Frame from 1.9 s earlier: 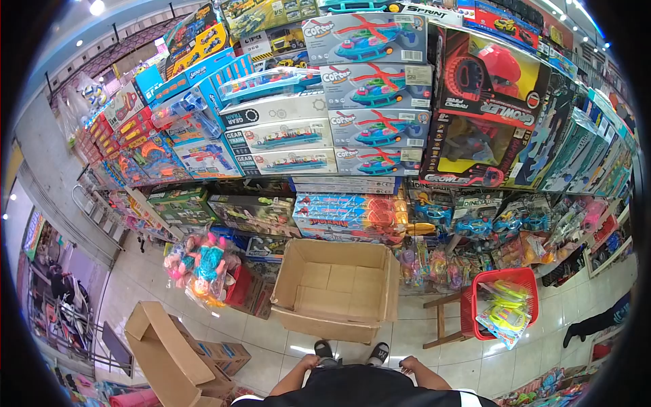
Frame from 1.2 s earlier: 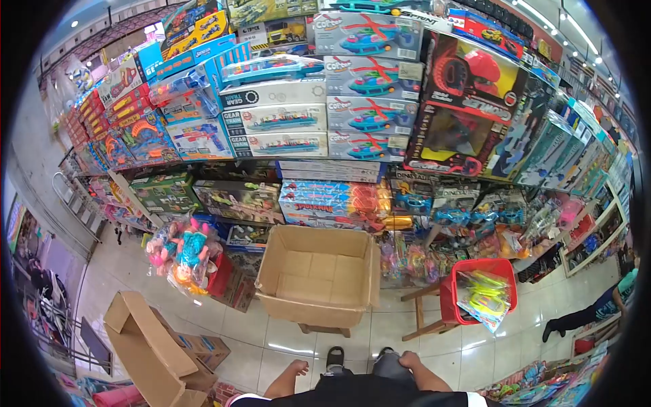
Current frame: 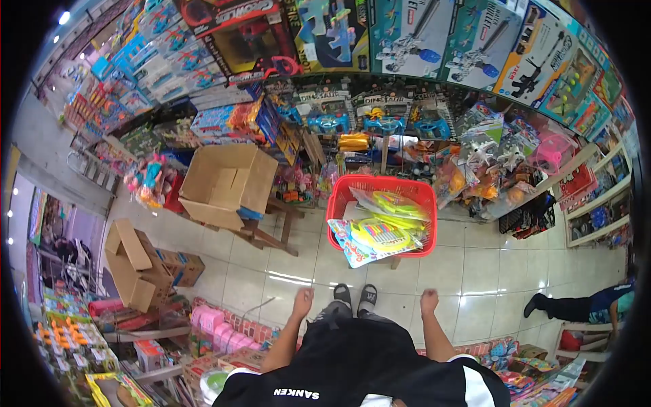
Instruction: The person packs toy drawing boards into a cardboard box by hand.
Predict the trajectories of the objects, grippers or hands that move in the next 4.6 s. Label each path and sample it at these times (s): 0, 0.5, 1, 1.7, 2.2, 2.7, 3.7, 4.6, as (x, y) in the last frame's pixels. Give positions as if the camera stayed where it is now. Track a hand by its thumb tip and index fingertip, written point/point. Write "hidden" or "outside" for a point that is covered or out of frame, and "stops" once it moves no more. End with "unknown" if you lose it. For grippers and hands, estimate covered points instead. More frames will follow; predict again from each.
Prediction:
large apple abacus board on a white-backed card: (373, 239) (370, 237) (351, 213) (319, 227) (324, 239) (316, 247) (234, 280) (185, 237)
green apple abacus board in a clear bag: hidden hidden hidden (384, 199) (387, 200) (381, 169) (260, 228) (212, 166)
left hand: (313, 290)/(312, 290) (337, 265)/(337, 255) (306, 251)/(303, 240) (311, 243)/(309, 241) (321, 255)/(317, 254) (314, 265)/(312, 264) (222, 298)/(227, 295) (170, 244)/(174, 248)
right hand: (426, 291)/(426, 291) (365, 260)/(353, 242) (357, 209)/(348, 198) (355, 177)/(352, 174) (398, 206)/(391, 193) (405, 155)/(403, 168) (277, 192)/(272, 201) (224, 140)/(224, 148)

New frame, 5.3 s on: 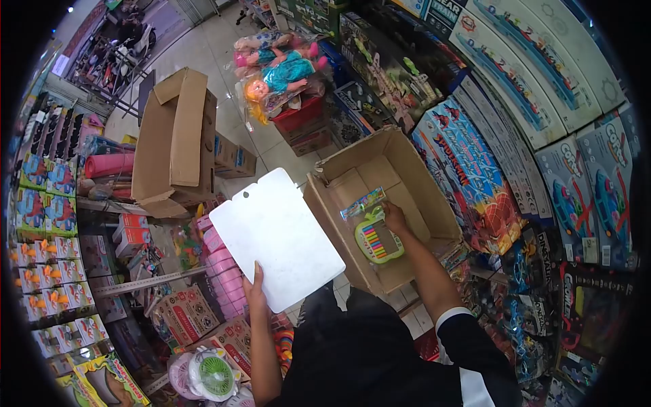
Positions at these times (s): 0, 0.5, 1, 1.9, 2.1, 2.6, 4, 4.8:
large apple abacus board on a white-backed card: (277, 240) (302, 227) (372, 196) (376, 223) (384, 215) (376, 223) (384, 237) (384, 237)
green apple abacus board in a clear bag: (373, 230) (377, 233) (396, 268) hidden hidden hidden hidden hidden
left hand: (256, 266)/(254, 259) (281, 252)/(280, 247) (355, 225)/(344, 210) (350, 228)/(359, 221) (366, 220)/(359, 210) (366, 230)/(340, 217) (303, 328)/(301, 325) (307, 356)/(307, 356)
right hand: (382, 204)/(379, 206) (392, 225)/(393, 213) (413, 239)/(410, 225) (423, 228)/(426, 212) (426, 215)/(429, 205) (400, 220)/(406, 214) (385, 308)/(385, 311) (388, 381)/(388, 382)

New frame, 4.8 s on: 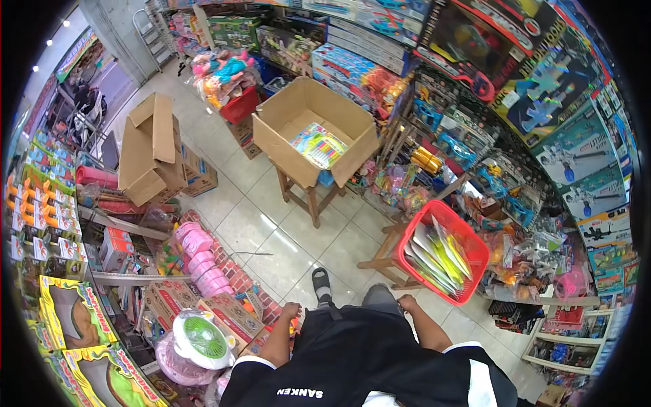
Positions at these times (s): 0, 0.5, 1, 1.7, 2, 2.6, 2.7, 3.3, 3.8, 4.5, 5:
green apple abacus board in a clear bag: (453, 252) (453, 252) (449, 249) (469, 238) (437, 262) (406, 278) (405, 278) (390, 274) (359, 269) (278, 224) (247, 178)
large apple abacus board on a white-backed card: hidden (438, 239) (438, 239) (438, 239) (438, 239) (438, 239) (446, 243) (473, 224) (432, 241) (364, 196) (339, 131)
left hand: (300, 304)/(301, 306) (358, 293)/(356, 295) (435, 270)/(434, 264) (440, 282)/(438, 276) (435, 280)/(430, 269) (417, 294)/(413, 288) (414, 295)/(409, 288) (397, 291)/(392, 284) (358, 285)/(355, 278) (260, 231)/(263, 227) (233, 182)/(236, 181)
right hand: (395, 300)/(397, 304) (457, 303)/(455, 304) (461, 256)/(463, 248) (501, 251)/(495, 246) (489, 257)/(475, 259) (457, 271)/(463, 251) (459, 267)/(461, 252) (501, 236)/(493, 235) (470, 228)/(459, 229) (385, 183)/(379, 187) (358, 117)/(356, 120)

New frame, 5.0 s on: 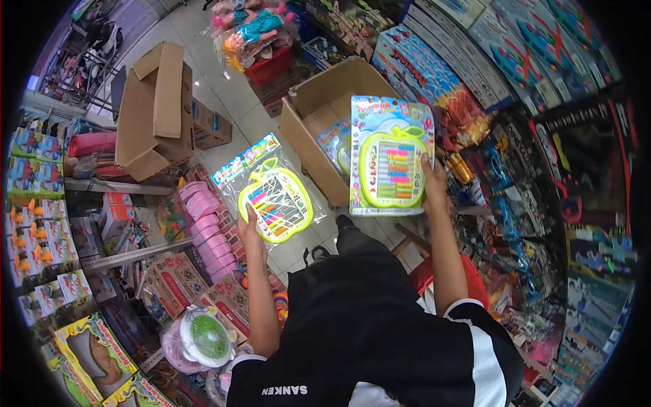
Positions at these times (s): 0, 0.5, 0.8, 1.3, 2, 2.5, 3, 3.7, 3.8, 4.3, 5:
green apple abacus board in a clear bag: (267, 192) (273, 161) (275, 156) (279, 153) (347, 121) (355, 152) stops
large apple abacus board on a white-backed card: (392, 156) (355, 124) (355, 144) (352, 150) (372, 162) hidden hidden hidden hidden hidden hidden
left hand: (249, 208)/(253, 200) (255, 174)/(255, 170) (257, 167)/(258, 165) (262, 162)/(264, 161) (341, 127)/(328, 125) (350, 167)/(335, 166) (352, 138)/(348, 129) (272, 274)/(270, 271) (272, 277)/(270, 275) (320, 261)/(320, 262) (449, 310)/(453, 305)
right hand: (424, 157)/(418, 155) (371, 116)/(379, 112) (368, 134)/(371, 134) (371, 141)/(382, 140) (365, 115)/(364, 113) (372, 143)/(377, 137) (405, 135)/(405, 134) (361, 281)/(363, 283) (360, 296)/(362, 299) (384, 335)/(381, 334) (453, 310)/(459, 301)

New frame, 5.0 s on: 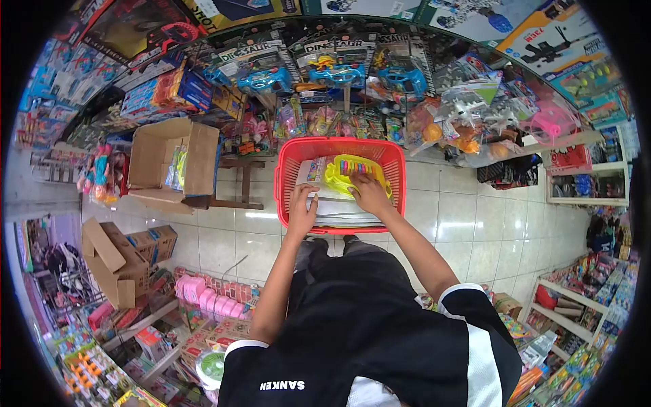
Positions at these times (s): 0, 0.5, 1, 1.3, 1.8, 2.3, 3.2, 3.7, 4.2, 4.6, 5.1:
green apple abacus board in a clear bag: (354, 171) (331, 157) (285, 202) (276, 209) (245, 223) (190, 247) (158, 252) (148, 238) (141, 214) (153, 169) (187, 170)
green apple abacus board in a clear bag: hidden (343, 182) (343, 182) (343, 177) (298, 163) (218, 208) (140, 168) (170, 167) (176, 170) (161, 171) hidden
left hand: (315, 197)/(315, 189) (295, 201)/(290, 190) (267, 215)/(271, 209) (259, 224)/(262, 217) (228, 236)/(233, 229) (178, 261)/(181, 257) (150, 266)/(154, 264) (140, 250)/(145, 251) (134, 226)/(139, 228) (140, 176)/(144, 180) (195, 181)/(189, 187)
right hand: (352, 189)/(351, 176) (363, 162)/(358, 160) (325, 187)/(323, 192) (343, 190)/(342, 176) (339, 157)/(338, 155) (247, 172)/(253, 174) (152, 143)/(165, 142) (176, 155)/(186, 145) (184, 159)/(187, 147) (152, 150)/(162, 151) (183, 155)/(189, 147)

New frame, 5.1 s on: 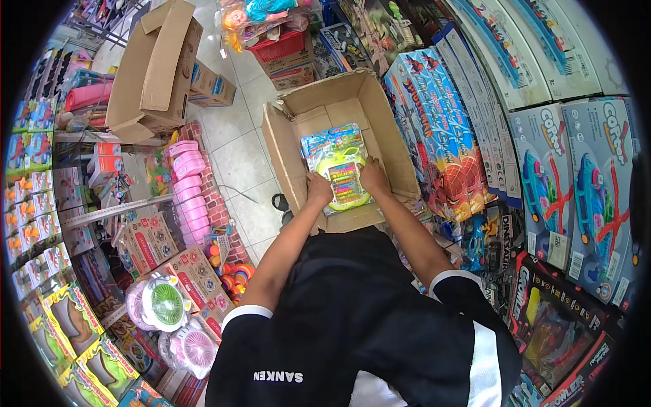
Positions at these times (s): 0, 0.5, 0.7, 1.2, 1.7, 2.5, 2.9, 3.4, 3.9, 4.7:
green apple abacus board in a clear bag: (389, 334) (389, 334) (389, 334) (389, 334) (389, 334) (389, 334) (389, 334) (390, 331) (384, 351) (347, 331)
left hand: (330, 185)/(317, 176) (327, 182)/(320, 174) (280, 189)/(277, 181) (248, 263)/(247, 263) (248, 265)/(249, 266) (299, 286)/(298, 284) (351, 323)/(352, 314) (366, 340)/(368, 333) (378, 360)/(383, 346) (339, 338)/(339, 330)
right hand: (358, 163)/(369, 161) (374, 174)/(383, 163) (398, 208)/(404, 205) (336, 267)/(335, 267) (326, 321)/(326, 322) (384, 355)/(382, 353) (401, 360)/(410, 359) (396, 346)/(402, 340) (412, 365)/(401, 360) (376, 345)/(388, 337)

